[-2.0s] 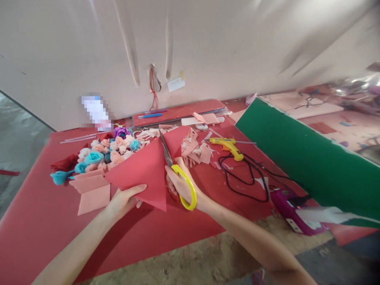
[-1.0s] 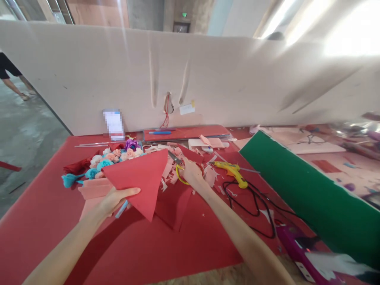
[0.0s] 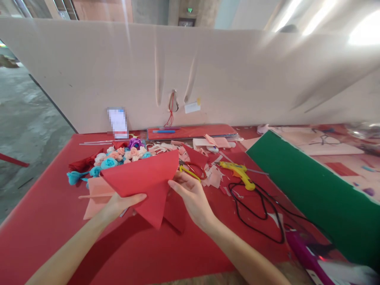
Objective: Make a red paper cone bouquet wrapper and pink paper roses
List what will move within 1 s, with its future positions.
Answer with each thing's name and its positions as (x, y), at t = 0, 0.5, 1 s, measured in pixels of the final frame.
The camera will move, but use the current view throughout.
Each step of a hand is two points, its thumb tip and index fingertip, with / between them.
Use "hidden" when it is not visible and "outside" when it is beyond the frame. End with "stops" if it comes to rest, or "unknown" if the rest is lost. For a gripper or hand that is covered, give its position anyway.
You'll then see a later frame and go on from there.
red paper sheet for the cone: (147, 182) (153, 188) (155, 194)
left hand: (147, 194)/(139, 196) (152, 201)/(151, 197) (145, 205)/(140, 171)
right hand: (169, 180)/(167, 176) (163, 191)/(156, 188) (165, 191)/(163, 190)

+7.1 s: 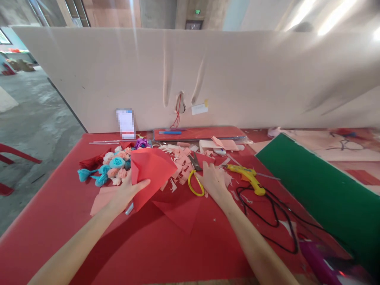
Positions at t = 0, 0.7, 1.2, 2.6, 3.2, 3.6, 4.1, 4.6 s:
red paper sheet for the cone: hidden (160, 195) (157, 233) (154, 182) stops
right hand: (196, 171)/(199, 165) (172, 193)/(168, 190) (166, 215)/(162, 208) (169, 197)/(165, 183) (173, 194)/(168, 180) (178, 192)/(171, 187) (185, 188)/(177, 185) (189, 189)/(183, 188)

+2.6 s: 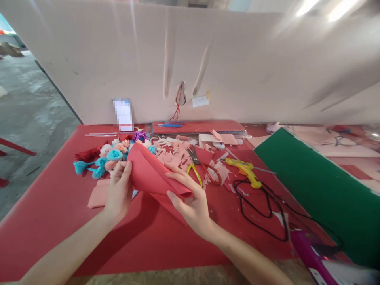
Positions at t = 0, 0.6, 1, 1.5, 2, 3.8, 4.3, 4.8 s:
red paper sheet for the cone: (153, 174) (153, 174) (153, 172) (153, 171) (154, 173) (162, 185) (161, 189) (159, 188)
yellow hot glue gun: (245, 169) (245, 169) (245, 169) (245, 169) (245, 169) (245, 169) (256, 162) (242, 165)
left hand: (130, 161)/(131, 170) (129, 163)/(128, 174) (129, 165)/(129, 176) (131, 168)/(131, 171) (138, 175)/(139, 169) (154, 191)/(149, 204) (150, 196)/(152, 209) (146, 195)/(152, 204)
right hand: (168, 189)/(164, 175) (172, 187)/(168, 172) (178, 184)/(171, 179) (185, 180)/(178, 177) (190, 181)/(184, 180) (257, 174)/(257, 170) (249, 169)/(255, 168) (231, 184)/(248, 172)

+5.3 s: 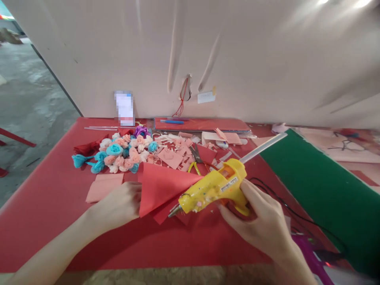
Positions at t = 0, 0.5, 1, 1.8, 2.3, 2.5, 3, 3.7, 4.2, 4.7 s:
red paper sheet for the cone: (163, 188) (162, 187) (162, 187) (161, 190) (160, 190) (158, 184) (153, 174) (146, 178) (159, 188) (162, 192)
yellow hot glue gun: (218, 187) (203, 186) (212, 184) (239, 177) (250, 178) (264, 172) (256, 163) (248, 169) (251, 173) (251, 173)
left hand: (150, 191)/(150, 207) (151, 197)/(143, 210) (153, 194)/(147, 211) (147, 193)/(141, 212) (148, 195)/(138, 214) (150, 195)/(143, 208) (142, 187)/(147, 179) (129, 190)/(143, 194) (146, 199)/(150, 200) (146, 202)/(152, 201)
right hand: (222, 195)/(240, 207) (220, 194)/(234, 209) (226, 192)/(245, 210) (247, 186)/(267, 204) (257, 185)/(280, 208) (263, 177)/(281, 195) (244, 169)/(253, 175) (238, 173)/(248, 174) (230, 193)/(227, 177) (197, 199)/(195, 190)

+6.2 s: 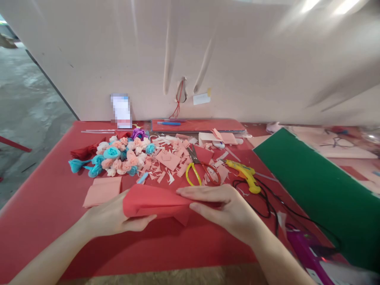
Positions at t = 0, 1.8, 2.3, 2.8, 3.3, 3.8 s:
red paper sheet for the cone: (156, 202) (160, 193) (161, 216) (159, 206) (162, 192) (167, 160)
right hand: (188, 205)/(177, 194) (186, 186)/(177, 180) (177, 189)/(169, 186) (199, 169)/(189, 163) unknown

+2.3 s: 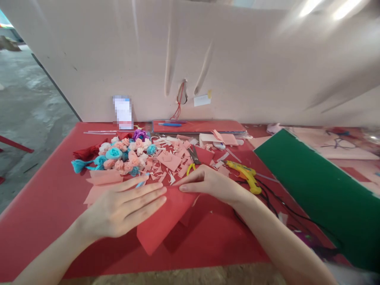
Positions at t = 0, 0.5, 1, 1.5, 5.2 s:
red paper sheet for the cone: (163, 215) (161, 205) (164, 191) (169, 160) (167, 165)
left hand: (136, 201)/(161, 198) (134, 190)/(150, 184) (115, 192)/(139, 168) (149, 199)/(158, 177) (115, 178)/(110, 168)
right hand: (178, 189)/(171, 186) (200, 169)/(190, 164) unknown

